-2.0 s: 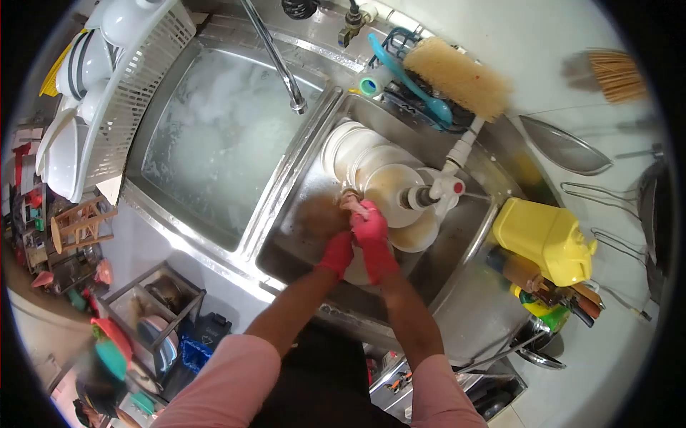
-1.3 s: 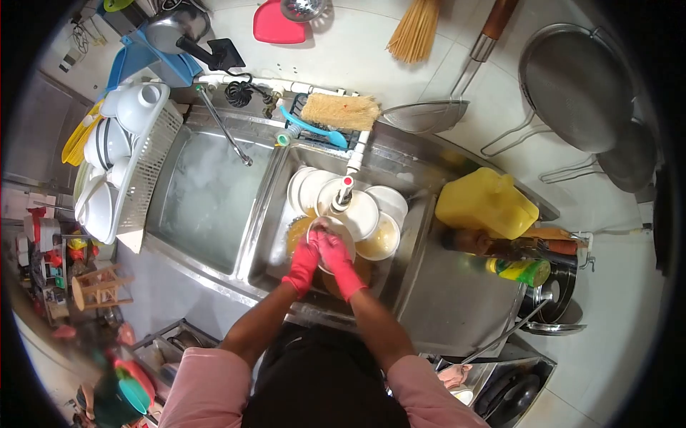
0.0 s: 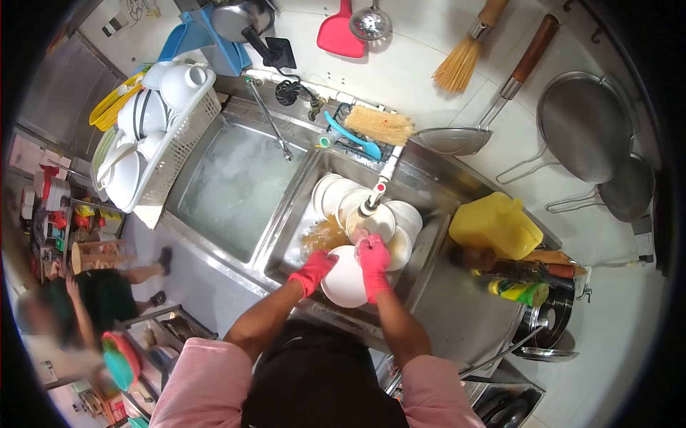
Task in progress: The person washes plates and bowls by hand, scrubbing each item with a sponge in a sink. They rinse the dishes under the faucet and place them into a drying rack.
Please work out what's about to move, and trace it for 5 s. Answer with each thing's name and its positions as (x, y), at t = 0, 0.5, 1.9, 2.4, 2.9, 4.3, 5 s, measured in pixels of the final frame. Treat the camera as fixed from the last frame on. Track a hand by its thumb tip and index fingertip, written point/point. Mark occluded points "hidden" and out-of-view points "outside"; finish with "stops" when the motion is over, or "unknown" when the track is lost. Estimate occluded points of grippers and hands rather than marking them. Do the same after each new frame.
pink dishcloth: (364, 238) (365, 263) (382, 251) (361, 263) (350, 266) (370, 263) (355, 277)
white plate: (346, 277) (339, 271) (355, 257) (350, 249) (340, 245) (343, 248) (290, 226)
left hand: (336, 255)/(332, 256) (334, 243)/(336, 243) (334, 255)/(330, 259) (344, 264)/(346, 266) (318, 251)/(318, 257) (320, 248)/(321, 250) (263, 228)/(260, 226)
right hand: (365, 241)/(368, 241) (349, 252)/(349, 249) (382, 245)/(379, 233) (368, 244)/(367, 236) (360, 243)/(366, 237) (377, 250)/(372, 242) (367, 268)/(354, 261)

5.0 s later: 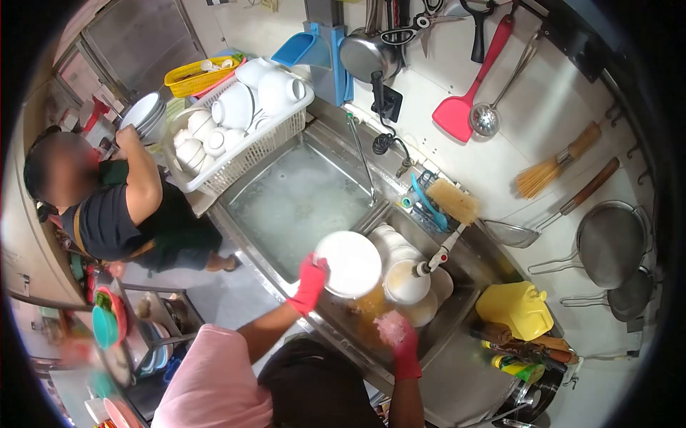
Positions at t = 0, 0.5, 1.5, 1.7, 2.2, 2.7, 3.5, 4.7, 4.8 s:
pink dishcloth: (391, 325) (387, 327) (412, 338) (411, 337) (406, 332) (373, 300) (399, 290) (404, 318) (400, 324)
white plate: (347, 264) (305, 240) hidden hidden hidden hidden hidden hidden hidden
white plate: (402, 264) (402, 264) (386, 274) (363, 279) (369, 291) (381, 289) (378, 316) (384, 300) (383, 303)
left hand: (322, 259)/(319, 255) (300, 233)/(296, 221) (372, 270)/(370, 265) (350, 274)/(346, 269) (362, 292)/(359, 286) (373, 279)/(367, 274) (380, 297)/(374, 294) (372, 287)/(367, 289) (380, 281)/(376, 286)
right hand: (405, 321)/(394, 312) (399, 324)/(390, 316) (412, 343)/(414, 335) (412, 340)/(414, 329) (416, 333)/(413, 322) (379, 294)/(377, 287) (395, 286)/(395, 282) (402, 313)/(402, 308) (401, 317)/(401, 311)

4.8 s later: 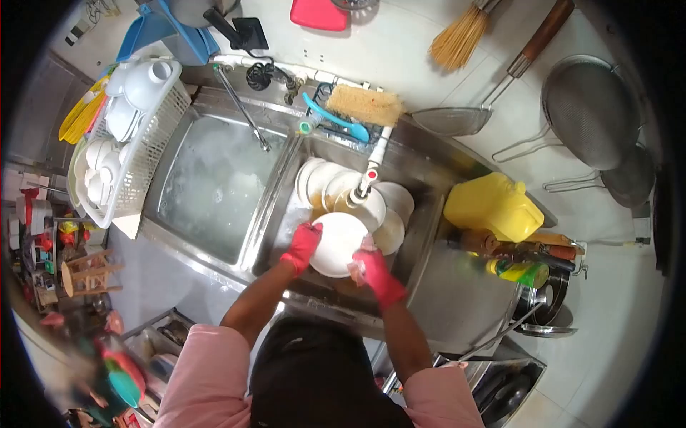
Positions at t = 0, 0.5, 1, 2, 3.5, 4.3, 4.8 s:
pink dishcloth: (361, 263) (349, 256) (337, 250) (355, 264) (387, 269) (390, 277) (363, 266)
white plate: (339, 244) (346, 244) (315, 226) (341, 233) (246, 198) hidden hidden
white plate: hidden (344, 192) (344, 192) (344, 192) (352, 205) (315, 236) (321, 239)
left hand: (320, 225)/(320, 230) (331, 249)/(326, 255) (338, 247)/(345, 251) (318, 238)/(315, 237) (342, 223)/(337, 222) (295, 235)/(292, 226) (310, 245)/(304, 237)
right hand: (359, 255)/(357, 248) (362, 233)/(354, 226) (345, 240)/(335, 233) (359, 254)/(361, 251) (389, 264)/(389, 260) (392, 270)/(393, 265) (370, 251)/(360, 249)

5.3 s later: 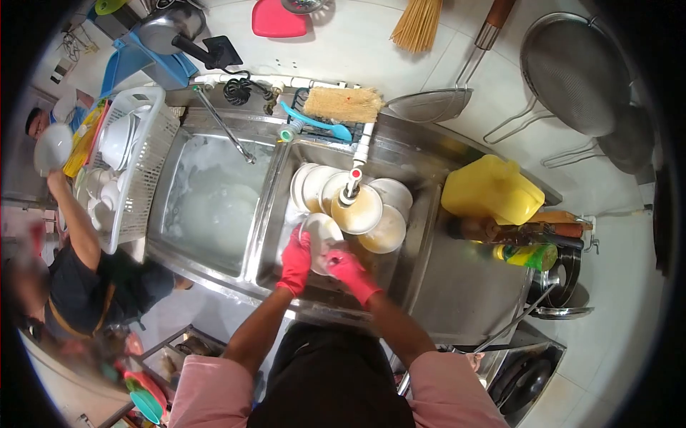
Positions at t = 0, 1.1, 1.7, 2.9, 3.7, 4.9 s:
pink dishcloth: (329, 260) (344, 242) (336, 244) (364, 259) (370, 236) (343, 254)
white plate: (320, 243) (331, 258) (331, 266) (345, 241) (341, 250) (311, 236)
left hand: (306, 233)/(300, 223) (313, 242)/(314, 242) (331, 245)/(332, 242) (317, 243)/(318, 241) (319, 254)/(317, 257) (276, 229)/(270, 228)
right hand: (327, 262)/(326, 260) (353, 246)/(351, 241) (341, 253)/(338, 246) (363, 249)/(358, 248) (363, 239)/(370, 224) (333, 240)/(346, 227)

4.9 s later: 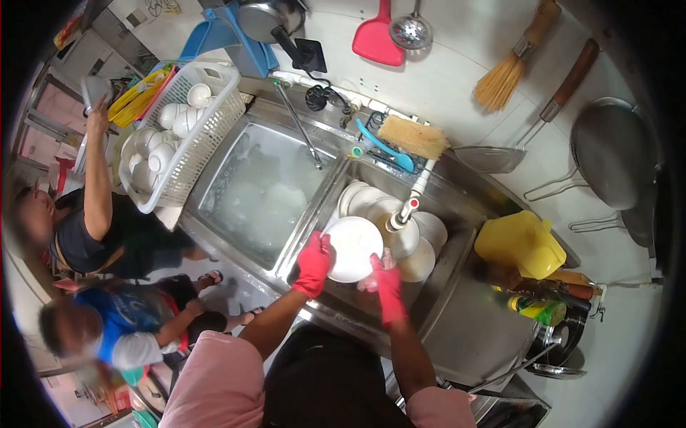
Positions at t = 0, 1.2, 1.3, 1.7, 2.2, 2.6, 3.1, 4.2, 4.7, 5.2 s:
pink dishcloth: (377, 273) (408, 295) (411, 296) (413, 293) (412, 297) (415, 300) (399, 294) (366, 277) (374, 258) (394, 285)
white plate: (352, 249) (300, 190) (300, 190) (300, 190) hidden hidden hidden hidden hidden hidden
white plate: (382, 212) (382, 212) (382, 212) (384, 218) (388, 219) (345, 245) (365, 257) (370, 261) (370, 286) (376, 263)
left hand: (324, 235)/(318, 233) (379, 240)/(375, 239) (377, 240)/(372, 237) (378, 238)/(375, 236) (381, 234)/(377, 230) (328, 248)/(323, 237) (350, 263)/(346, 261) (359, 247)/(359, 245) (372, 262)/(371, 258) (357, 257)/(357, 256)
right hand: (372, 258)/(386, 249) (406, 290)/(410, 289) (410, 291)/(411, 291) (409, 288)/(413, 286) (411, 291)/(412, 291) (413, 295)/(414, 294) (402, 288)/(395, 288) (364, 278)/(364, 271) (370, 268)/(370, 257) (388, 283)/(389, 278)

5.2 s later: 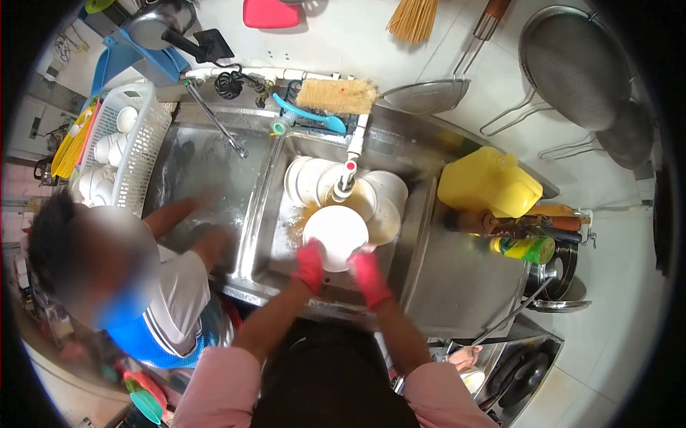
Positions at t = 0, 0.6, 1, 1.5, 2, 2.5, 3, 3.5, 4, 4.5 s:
pink dishcloth: (360, 256) (362, 255) (357, 251) (350, 246) (364, 242) (339, 256) (351, 268) (366, 260) (379, 262) (321, 220)
white plate: (336, 238) (337, 234) (350, 240) (337, 233) (331, 236) (309, 226) (227, 171) (232, 155) hidden hidden
white shallow bowl: (353, 199) (353, 199) (353, 199) (353, 199) (353, 199) (353, 199) (353, 199) (353, 199) (340, 206) (334, 230)
left hand: (314, 236)/(315, 234) (316, 237)/(310, 237) (334, 244)/(330, 248) (344, 263)/(345, 258) (305, 244)/(305, 248) (281, 227)/(283, 230) (227, 168)/(229, 171) (324, 207)/(322, 205) (328, 216)/(324, 208) (313, 222)/(313, 224)
right hand: (354, 255)/(353, 249) (356, 263)/(355, 261) (368, 228)/(352, 223) (351, 234)/(345, 229) (350, 238)/(351, 232) (340, 233)/(342, 238) (354, 252)/(352, 253) (368, 247)/(365, 246) (377, 252)/(376, 248) (323, 226)/(321, 226)

